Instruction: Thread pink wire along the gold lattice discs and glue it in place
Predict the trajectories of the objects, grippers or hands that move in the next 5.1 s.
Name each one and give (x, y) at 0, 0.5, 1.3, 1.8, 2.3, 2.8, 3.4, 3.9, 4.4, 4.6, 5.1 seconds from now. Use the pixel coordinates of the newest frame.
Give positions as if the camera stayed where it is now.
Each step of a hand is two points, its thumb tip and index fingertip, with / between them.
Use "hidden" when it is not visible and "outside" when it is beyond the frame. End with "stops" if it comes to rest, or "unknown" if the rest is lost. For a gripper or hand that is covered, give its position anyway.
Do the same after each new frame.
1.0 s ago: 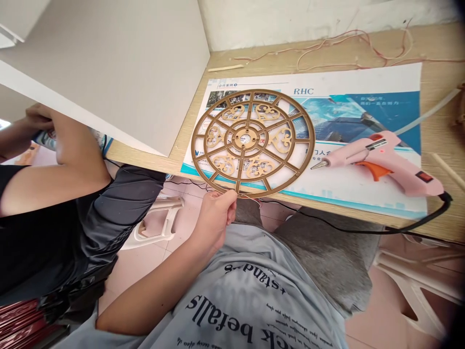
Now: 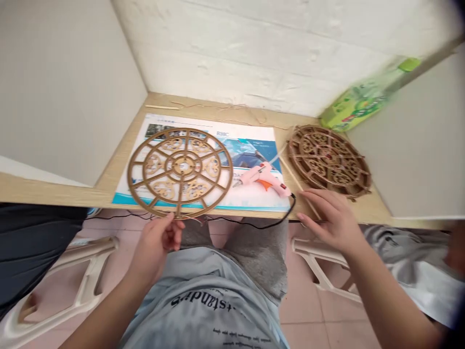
gold lattice disc: (182, 166) (178, 168) (167, 171) stops
thin pink wire: (190, 218) (185, 220) (173, 225) (171, 222) (178, 220) (178, 220) (176, 221) (179, 220) (186, 217) stops
thin wooden stick: (301, 188) (265, 187) stops
left hand: (179, 212)/(184, 228) (173, 213)/(183, 234) (146, 216)/(150, 239) (144, 213)/(146, 234) (165, 213)/(171, 236) (170, 219)/(170, 233) (168, 220)/(167, 233) (178, 219)/(180, 231) stops
right hand: (300, 212)/(302, 195) (199, 243)/(205, 224) (196, 215)/(207, 222) (202, 208)/(202, 212) (199, 210)/(186, 218) (195, 212)/(186, 223) (195, 215)/(186, 227) (194, 213)/(181, 221) (201, 213)/(195, 216) (202, 210)/(205, 214) (208, 206)/(206, 209)

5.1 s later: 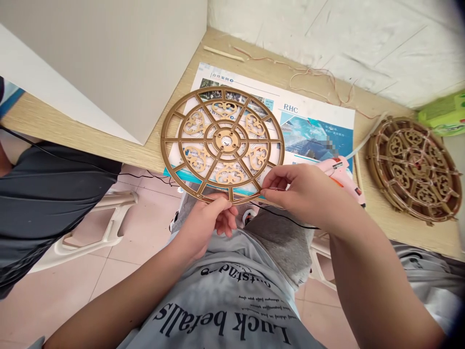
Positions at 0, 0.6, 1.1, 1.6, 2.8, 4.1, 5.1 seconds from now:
thin pink wire: (246, 200) (252, 199) (256, 200) (240, 211) (230, 204) hidden hidden
pink hot glue gun: (339, 173) (339, 173) (339, 173) (339, 173) (355, 162) (305, 187) (298, 186)
left hand: (234, 202)/(234, 214) (248, 199)/(247, 218) (248, 192)/(251, 218) (239, 192)/(238, 214) (230, 195)/(228, 201) (221, 191)/(222, 202) (220, 190)/(222, 202)
right hand: (268, 193)/(266, 196) (269, 192)/(260, 196) (271, 201)/(269, 196) (252, 227)/(251, 234) (339, 185)/(346, 188) (303, 200)/(295, 211) (290, 200)/(299, 223)

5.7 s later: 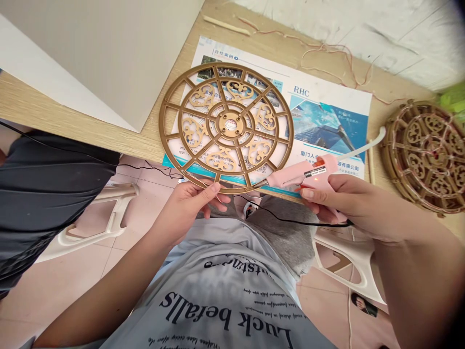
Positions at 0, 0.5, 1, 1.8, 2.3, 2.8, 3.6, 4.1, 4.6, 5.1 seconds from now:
thin pink wire: hidden hidden hidden hidden hidden hidden (230, 195) (217, 195) stops
pink hot glue gun: (310, 176) (312, 176) (340, 172) (309, 174) (310, 174) (310, 174) (396, 150) (358, 144) (365, 137) (352, 139)
left hand: (223, 181)/(225, 195) (223, 182)/(224, 195) (223, 182)/(225, 195) (223, 183)/(225, 196) (223, 183)/(225, 195) (224, 183)/(226, 195) (225, 183)/(225, 194) (215, 177)/(219, 199) (213, 174)/(220, 196) (214, 180)/(217, 191)
right hand: (299, 195)/(316, 215) (302, 195)/(321, 214) (328, 192)/(351, 218) (303, 194)/(325, 213) (304, 194)/(325, 213) (303, 194)/(323, 213) (360, 177)/(383, 195) (335, 169)/(331, 166) (339, 163)/(343, 160) (334, 163)/(339, 148)

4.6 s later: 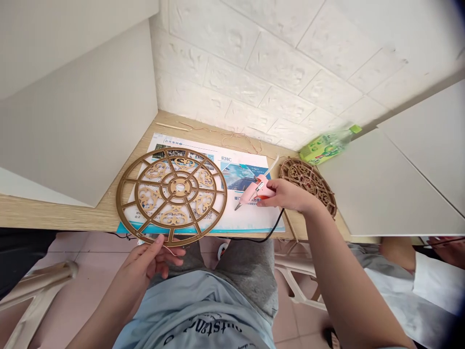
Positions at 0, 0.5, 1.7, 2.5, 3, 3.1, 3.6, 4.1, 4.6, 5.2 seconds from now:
thin pink wire: (170, 250) (169, 249) (179, 255) (186, 247) (190, 249) (191, 247) (190, 243) (190, 244) (189, 248) (187, 250)
pink hot glue gun: (256, 189) (252, 190) (250, 196) stops
left hand: (167, 232)/(177, 250) (167, 237)/(174, 245) (167, 236)/(168, 253) (167, 237)/(173, 252) (180, 236)/(190, 251) (180, 237)/(190, 253) (168, 236)/(185, 250) (176, 239)/(185, 253) stops
right hand: (256, 203)/(261, 199) (254, 203)/(257, 192) (188, 260)/(204, 266) (207, 244)/(206, 260) (205, 242)/(206, 250) (205, 241)/(206, 244) (206, 235)/(206, 243) (202, 231)/(207, 246) (200, 233)/(207, 240) (204, 239)/(202, 242)

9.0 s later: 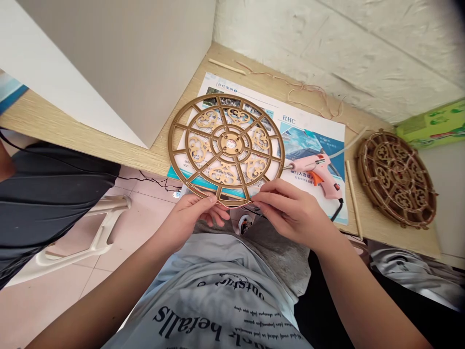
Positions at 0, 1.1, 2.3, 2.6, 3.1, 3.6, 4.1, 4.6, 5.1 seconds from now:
thin pink wire: (235, 207) (235, 207) (235, 207) (244, 204) (245, 203) (248, 203) stops
left hand: (222, 196)/(227, 213) (222, 195)/(228, 213) (230, 197)/(231, 212) (246, 205)/(243, 212) (249, 202)/(246, 215) (246, 206)/(245, 218) (246, 205)/(245, 218) (246, 206)/(245, 218) (249, 203)/(243, 216)
right hand: (261, 204)/(253, 203) (252, 201)/(254, 204) (247, 199)/(257, 203) (247, 198)/(256, 203) (247, 199)/(255, 204) (254, 200)/(254, 200) (253, 202)/(254, 199) (255, 199)/(250, 205) (256, 199)/(254, 204)

